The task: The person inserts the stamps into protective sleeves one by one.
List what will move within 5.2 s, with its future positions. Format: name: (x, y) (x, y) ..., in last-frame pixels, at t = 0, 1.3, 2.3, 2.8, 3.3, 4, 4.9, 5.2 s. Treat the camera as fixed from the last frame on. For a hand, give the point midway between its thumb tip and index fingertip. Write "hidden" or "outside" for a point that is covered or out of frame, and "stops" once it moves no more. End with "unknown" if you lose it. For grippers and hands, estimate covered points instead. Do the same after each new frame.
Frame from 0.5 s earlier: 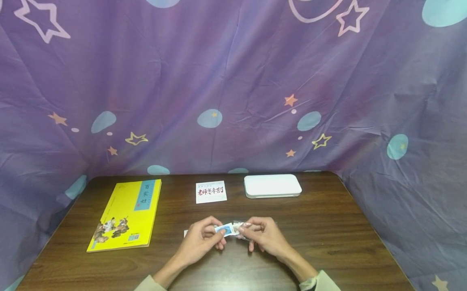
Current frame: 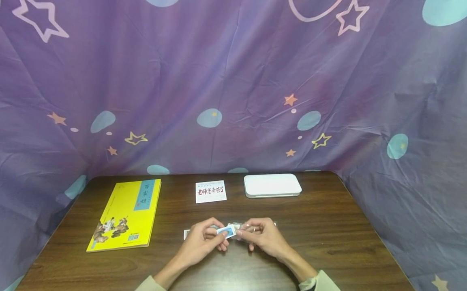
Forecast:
blue postage stamp: (226, 232) (230, 237) (233, 236) (235, 236) (237, 236) stops
left hand: (234, 230) (238, 236) stops

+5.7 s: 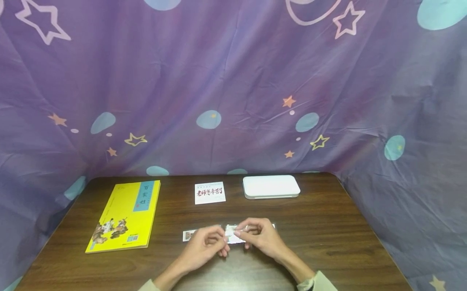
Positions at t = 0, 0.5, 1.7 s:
blue postage stamp: (235, 235) (212, 231) (168, 234)
clear plastic stamp sleeve: (235, 234) (212, 230) (168, 232)
left hand: (235, 239) (213, 230) (176, 224)
right hand: (243, 230) (223, 226) (181, 225)

